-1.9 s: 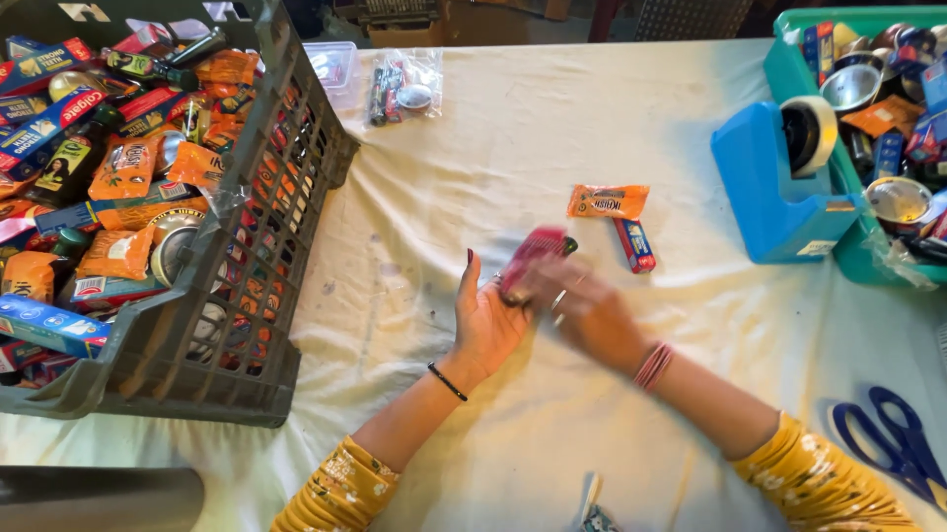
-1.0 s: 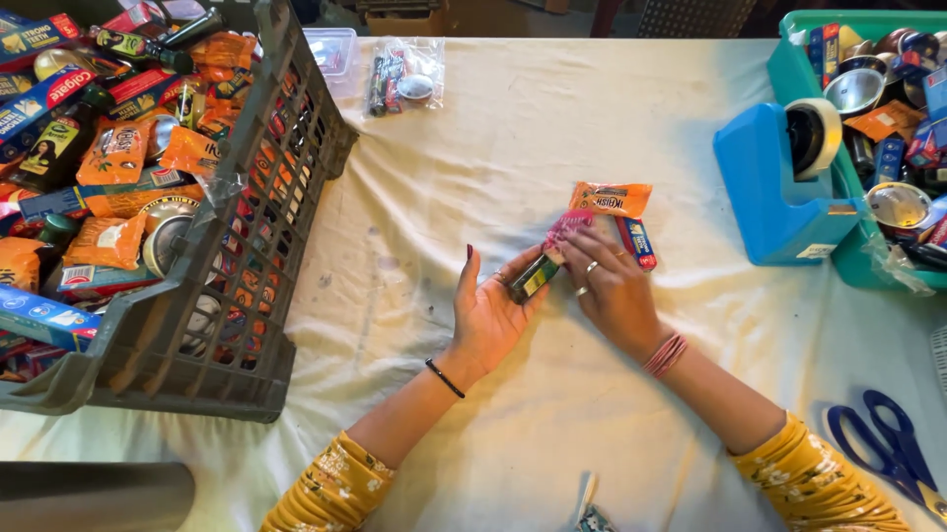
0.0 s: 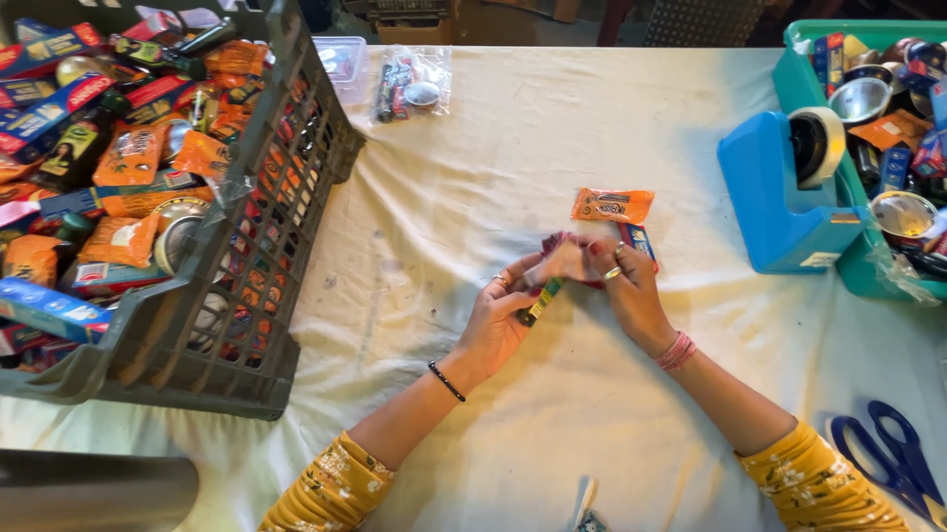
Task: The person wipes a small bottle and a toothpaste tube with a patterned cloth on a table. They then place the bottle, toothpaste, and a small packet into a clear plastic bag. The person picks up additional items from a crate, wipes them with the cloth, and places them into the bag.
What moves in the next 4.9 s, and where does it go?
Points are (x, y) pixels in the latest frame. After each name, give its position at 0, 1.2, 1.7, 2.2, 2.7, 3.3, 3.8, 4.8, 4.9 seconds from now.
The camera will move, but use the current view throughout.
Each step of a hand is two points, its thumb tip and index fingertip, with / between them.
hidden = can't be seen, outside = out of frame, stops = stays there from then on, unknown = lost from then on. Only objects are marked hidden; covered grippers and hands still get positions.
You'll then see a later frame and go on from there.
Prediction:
small dark green bottle: (542, 299) (564, 298) (574, 306) (544, 300) (544, 257) (546, 291) (559, 298) (533, 287) (540, 268)
red patterned cloth: (568, 260) (576, 255) (572, 267) (552, 263) (532, 267) (569, 258) (585, 261) (562, 243) (533, 283)
left hand: (534, 297)/(541, 258) (557, 301)/(568, 311) (577, 328)/(573, 313) (531, 284)/(552, 303) (508, 276)/(543, 290) (565, 308)/(556, 299) (560, 308)/(560, 287) (512, 264)/(537, 291) (501, 263)/(535, 279)
right hand: (598, 255)/(587, 254) (598, 247)/(585, 243) (592, 250)/(584, 267) (571, 282)/(552, 249) (540, 328)/(525, 304) (574, 267)/(569, 242) (600, 251)/(590, 243) (560, 298)/(548, 273) (548, 326)/(524, 288)

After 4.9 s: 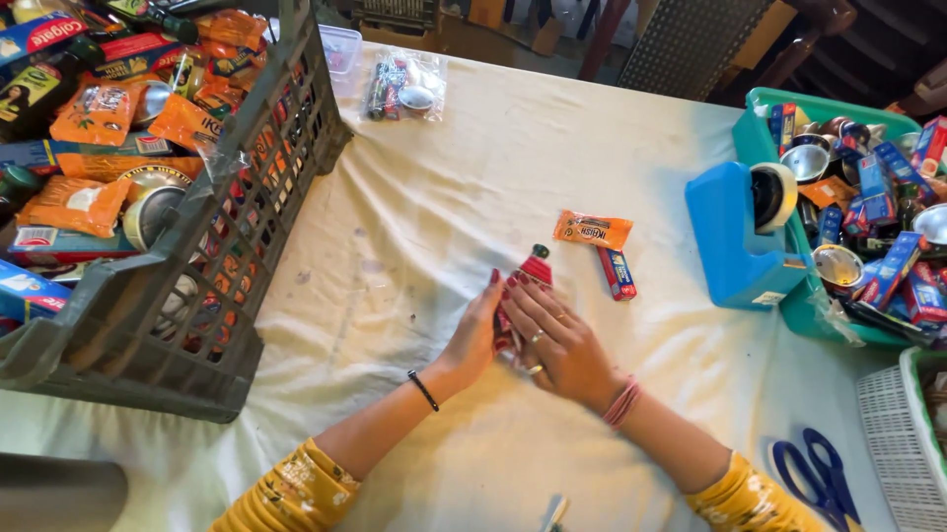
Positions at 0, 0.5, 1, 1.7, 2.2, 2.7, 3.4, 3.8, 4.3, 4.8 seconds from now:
small dark green bottle: (530, 278) (518, 284) (511, 285) (500, 309) (528, 293) (525, 276) (537, 305) (518, 311) (511, 277) (516, 284)
red patterned cloth: (524, 293) (530, 294) (538, 271) (513, 277) (552, 268) (517, 286) (565, 257) (536, 274) (512, 303) (548, 277)
left hand: (491, 270)/(524, 288) (502, 283)/(519, 297) (497, 279)/(515, 272) (491, 280)/(501, 273) (520, 308)/(530, 285) (506, 296)/(521, 273) (520, 309)/(544, 282) (508, 290)/(525, 295) (497, 288)/(510, 273) (507, 281)/(516, 280)
right hand: (534, 337)/(515, 297) (537, 307)/(524, 273) (543, 303)/(529, 276) (521, 329)/(512, 292) (569, 274)/(562, 255) (533, 311)/(522, 290) (582, 265)/(574, 258) (556, 294)/(548, 278) (541, 334)/(528, 310) (563, 291)/(562, 274)

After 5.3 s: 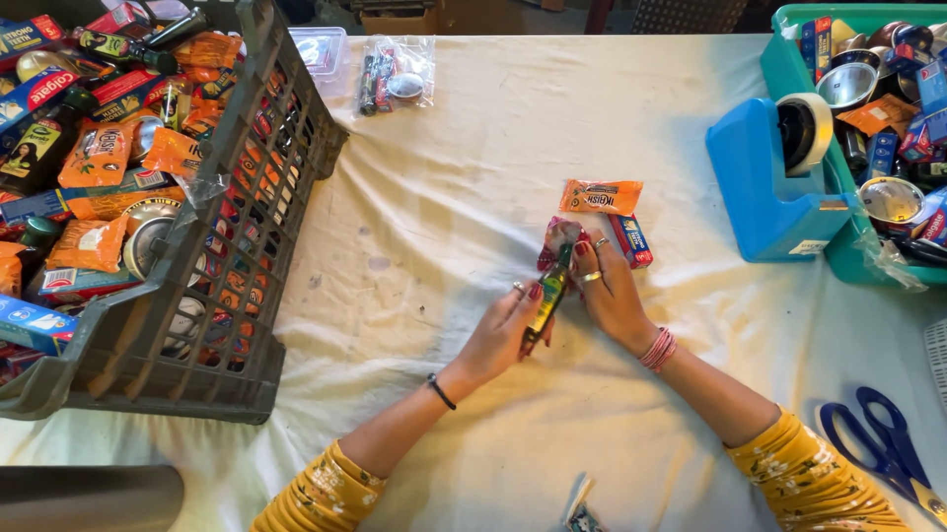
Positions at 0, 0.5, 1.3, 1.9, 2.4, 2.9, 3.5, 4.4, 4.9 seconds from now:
small dark green bottle: (547, 296) (510, 258) (501, 276) (513, 279) (498, 266) (569, 234) (585, 243) stops
red patterned cloth: (561, 242) (516, 280) (561, 257) (572, 256) (547, 290) (587, 272) (644, 221) (725, 258) (725, 258)
left hand: (536, 290)/(558, 295) (484, 263)/(524, 254) (519, 277)/(502, 263) (529, 284)/(509, 269) (517, 279)/(510, 258) (551, 298)/(515, 251) (552, 300)/(522, 261) (556, 300)/(529, 263) (558, 298)/(532, 263)
right hand: (581, 253)/(573, 253) (528, 320)/(521, 273) (562, 267)/(552, 242) (556, 270)/(560, 261) (551, 303)/(551, 269) (569, 269)/(582, 251) (642, 211)/(660, 200) unknown

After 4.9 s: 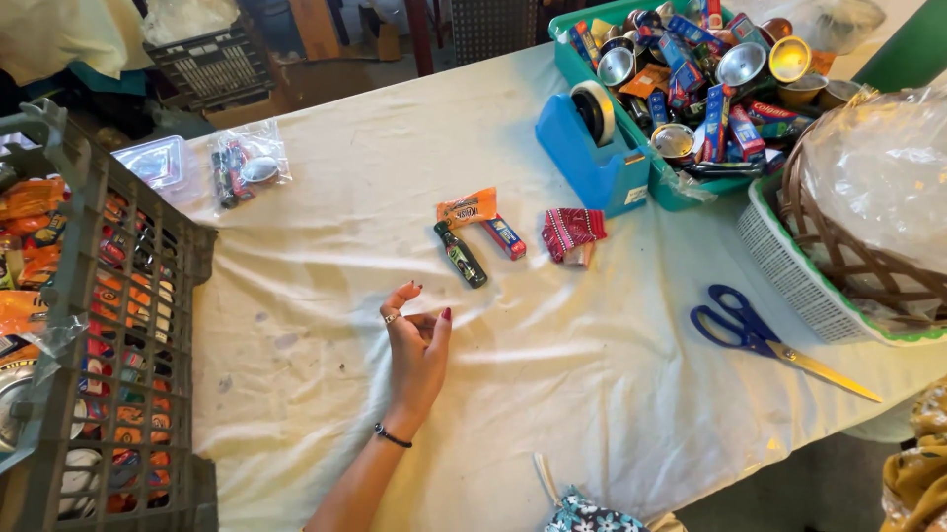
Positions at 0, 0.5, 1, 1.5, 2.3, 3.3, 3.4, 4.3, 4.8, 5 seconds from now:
small dark green bottle: (460, 254) (460, 254) (460, 254) (460, 254) (460, 254) (430, 262) (432, 250) (436, 270) (433, 203) (429, 211)
clear plastic bag: hidden hidden (458, 284) (392, 258) (389, 254) (396, 305) (396, 293) (416, 302) (429, 297) (432, 296)
left hand: (448, 314)/(415, 291) (446, 307)/(418, 285) (427, 304)/(446, 296) (383, 282)/(378, 283) (374, 282)/(369, 290) (398, 287)/(412, 279) (407, 288)/(420, 285) (398, 286)/(407, 278) (412, 290)/(415, 286) (412, 291)/(415, 289)

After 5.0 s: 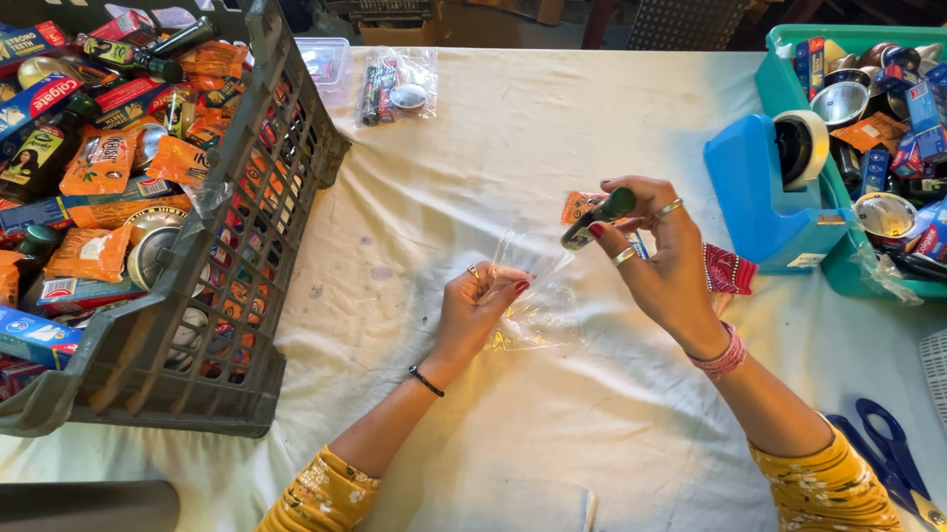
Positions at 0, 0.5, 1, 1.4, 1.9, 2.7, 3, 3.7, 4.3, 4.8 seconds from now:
small dark green bottle: hidden (595, 212) (606, 218) (516, 265) (475, 294) (496, 312) (522, 272) (521, 309) (520, 288) (516, 288)
clear plastic bag: (536, 296) (539, 305) (539, 303) (536, 318) (536, 324) (541, 340) (559, 300) (558, 311) (539, 273) (539, 263)
small Colgate toothpaste box: (638, 247) (638, 247) (638, 247) (638, 247) (638, 247) (638, 247) hidden hidden (630, 249) (664, 201)
left hand: (517, 284)/(520, 282) (519, 286)/(528, 281) (520, 285)/(531, 280) (528, 296)/(533, 281) (527, 297)/(534, 287) (517, 282)/(513, 264) (526, 299)/(542, 291) (529, 298)/(537, 296) (514, 279)/(516, 272) (516, 267)/(516, 260)
right hand: (595, 228)/(615, 186) (611, 218)/(646, 172) (603, 221)/(631, 179) (573, 243)/(596, 198) (546, 261)/(546, 254) (549, 288)/(526, 258) (581, 256)/(557, 228) (577, 273)/(554, 258) (611, 250)/(636, 219) (647, 201)/(671, 186)

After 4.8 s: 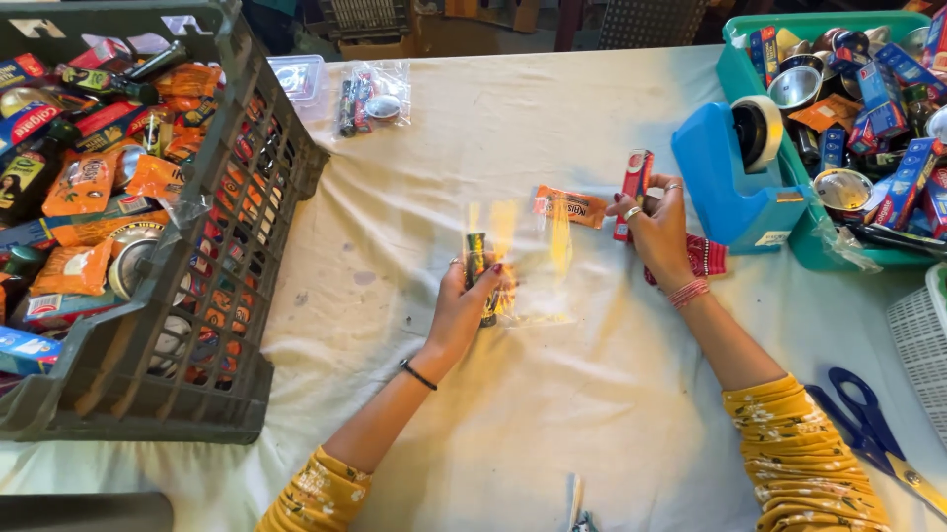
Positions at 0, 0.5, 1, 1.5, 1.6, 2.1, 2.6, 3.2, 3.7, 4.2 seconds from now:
small dark green bottle: (479, 278) (499, 279) (496, 288) stops
clear plastic bag: (519, 263) (544, 271) (540, 279) (537, 278) (536, 277) (537, 286) (540, 288) (541, 291) (539, 286) (537, 282)
small Colgate toothpaste box: (633, 195) (652, 178) (589, 172) (612, 175) (607, 178) (564, 200) (573, 222) (560, 231) (516, 289) (514, 288)
left hand: (497, 268)/(497, 261) (516, 268)/(518, 264) (515, 273)/(519, 272) (514, 273)/(517, 275) (512, 273)/(515, 274) (518, 278)/(519, 278) (519, 279)/(521, 277) (516, 279)/(528, 260) (520, 280)/(521, 266) (524, 286)/(519, 260)
right hand: (619, 196)/(641, 181) (658, 171)/(657, 171) (597, 169)/(634, 116) (616, 170)/(664, 102) (606, 176)/(631, 131) (573, 219)/(567, 186) (589, 239)/(569, 206) (576, 222)/(583, 173) (532, 240)/(532, 235) (573, 224)/(562, 211)

